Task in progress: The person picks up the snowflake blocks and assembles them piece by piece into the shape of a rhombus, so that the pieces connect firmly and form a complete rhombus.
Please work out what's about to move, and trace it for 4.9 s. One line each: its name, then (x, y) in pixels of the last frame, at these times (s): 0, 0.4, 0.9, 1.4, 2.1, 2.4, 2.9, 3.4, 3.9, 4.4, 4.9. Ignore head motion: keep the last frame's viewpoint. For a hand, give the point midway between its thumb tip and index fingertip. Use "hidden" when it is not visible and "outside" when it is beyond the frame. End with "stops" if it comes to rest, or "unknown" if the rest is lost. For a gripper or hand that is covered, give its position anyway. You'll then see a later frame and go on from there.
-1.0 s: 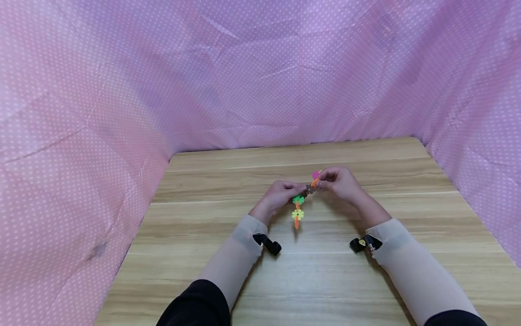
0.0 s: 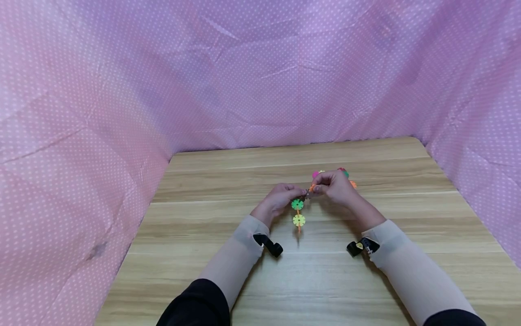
multicolored snowflake block assembly: (298, 205) (297, 202) (299, 202) (298, 204) (296, 203) (297, 203) (298, 205) (297, 202) (295, 201) (299, 201) (312, 214)
orange snowflake block: (353, 184) (352, 184) (352, 184) (351, 183) (333, 180) (326, 180) (320, 183) (318, 183) (316, 183) (316, 180) (312, 191)
right hand: (312, 189) (317, 180) (343, 183) (353, 185) (335, 178) (329, 178) (323, 181) (321, 182) (318, 182) (319, 179) (313, 187)

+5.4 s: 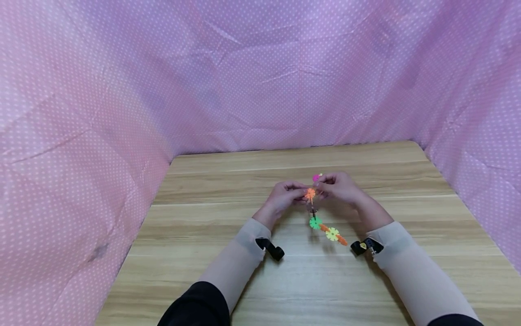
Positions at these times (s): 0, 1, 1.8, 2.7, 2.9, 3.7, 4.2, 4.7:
multicolored snowflake block assembly: (314, 216) (313, 212) (317, 205) (319, 205) (319, 205) (318, 206) stops
orange snowflake block: hidden (341, 188) (329, 183) (314, 189) stops
dark green snowflake block: (343, 177) (343, 177) hidden hidden hidden hidden (345, 180) (344, 188)
right hand: (316, 187) (341, 188) (331, 184) (316, 191) (315, 191) (316, 191) (341, 182) (346, 188)

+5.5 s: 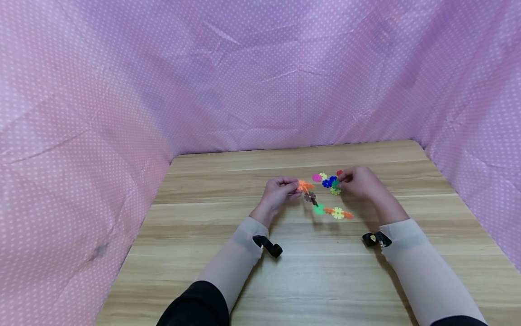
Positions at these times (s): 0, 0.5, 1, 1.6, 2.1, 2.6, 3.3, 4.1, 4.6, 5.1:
dark green snowflake block: (335, 185) (324, 184) (319, 187) (317, 189) (318, 189) (318, 186) (317, 186) (316, 185) stops
yellow snowflake block: (335, 191) (335, 191) (335, 191) (335, 191) (335, 191) (335, 191) (335, 191) (333, 188) (325, 181) (321, 183)
right hand: (339, 185) (327, 185) (322, 187) (320, 189) (320, 188) (334, 184) (338, 193) (335, 189) (328, 183) (322, 184)

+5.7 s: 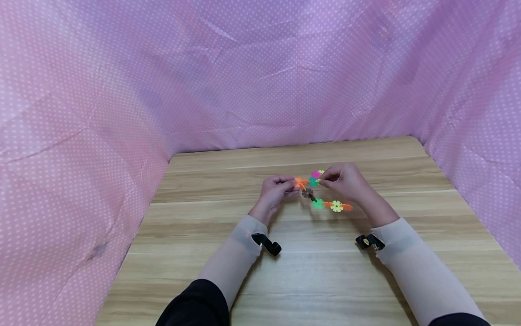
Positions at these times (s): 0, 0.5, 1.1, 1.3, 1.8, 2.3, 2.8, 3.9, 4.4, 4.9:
blue snowflake block: hidden hidden (326, 186) (329, 192) (334, 194) (329, 182) (328, 180) (326, 181) (327, 177) (326, 173)
right hand: (320, 182) (323, 182) (329, 189) (330, 192) (335, 196) (330, 180) (329, 177) (326, 177) (334, 173) (338, 186)

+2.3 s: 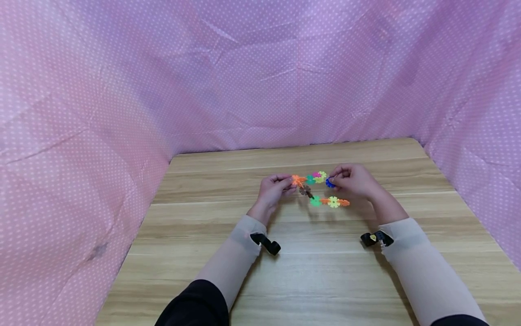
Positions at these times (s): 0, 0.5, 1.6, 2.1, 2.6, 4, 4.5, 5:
multicolored snowflake block assembly: (311, 195) (311, 194) (312, 195) (314, 194) (316, 192) (318, 201) (315, 211) (311, 215)
orange snowflake block: (300, 185) (300, 184) (302, 185) (302, 185) (303, 185) (306, 195) (303, 212) (298, 221)
orange snowflake block: (296, 180) (295, 180) (297, 181) (298, 180) (297, 181) (299, 192) (295, 211) (291, 220)
orange snowflake block: (304, 179) (303, 179) (304, 180) (305, 179) (304, 178) (306, 189) (301, 205) (296, 214)
dark green snowflake block: (310, 179) (310, 179) (311, 179) (312, 179) (311, 177) (314, 187) (307, 201) (301, 209)
yellow snowflake block: (318, 180) (318, 180) (319, 180) (319, 179) (319, 176) (320, 186) (313, 197) (307, 203)
blue snowflake block: (330, 183) (328, 182) (326, 182) (328, 179) (326, 174) (327, 183) (318, 193) (311, 197)
blue snowflake block: (332, 180) (332, 180) (332, 180) (332, 180) (336, 187) (336, 189) (328, 197) (320, 201)
left hand: (292, 179) (291, 179) (292, 179) (293, 179) (293, 180) (295, 192) (303, 195) (307, 195)
right hand: (331, 181) (330, 179) (327, 178) (335, 175) (339, 188) (332, 186) (323, 195) (317, 198)

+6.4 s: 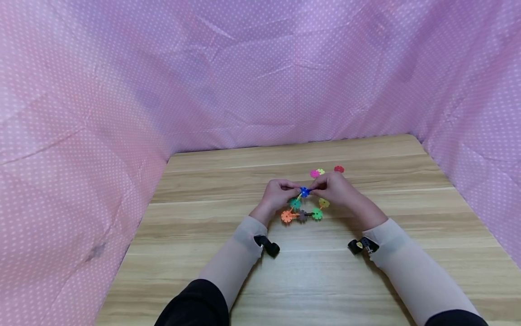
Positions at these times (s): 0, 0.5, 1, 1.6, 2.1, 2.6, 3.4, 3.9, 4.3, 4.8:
red snowflake block: (339, 168) (338, 170) (340, 180) (343, 181) (332, 184) (323, 190) (320, 191) stops
pink snowflake block: (314, 173) (314, 173) (314, 173) (314, 173) (314, 173) (314, 173) (314, 173) (314, 173) (314, 173) (319, 184)
yellow snowflake block: (321, 171) (321, 171) (321, 171) (321, 171) (321, 171) (321, 171) (321, 171) (321, 171) (321, 172) (327, 184)
right hand: (311, 193) (337, 175) (339, 184) (341, 184) (333, 181) (322, 188) (318, 189) (316, 187) (322, 179) (330, 181)

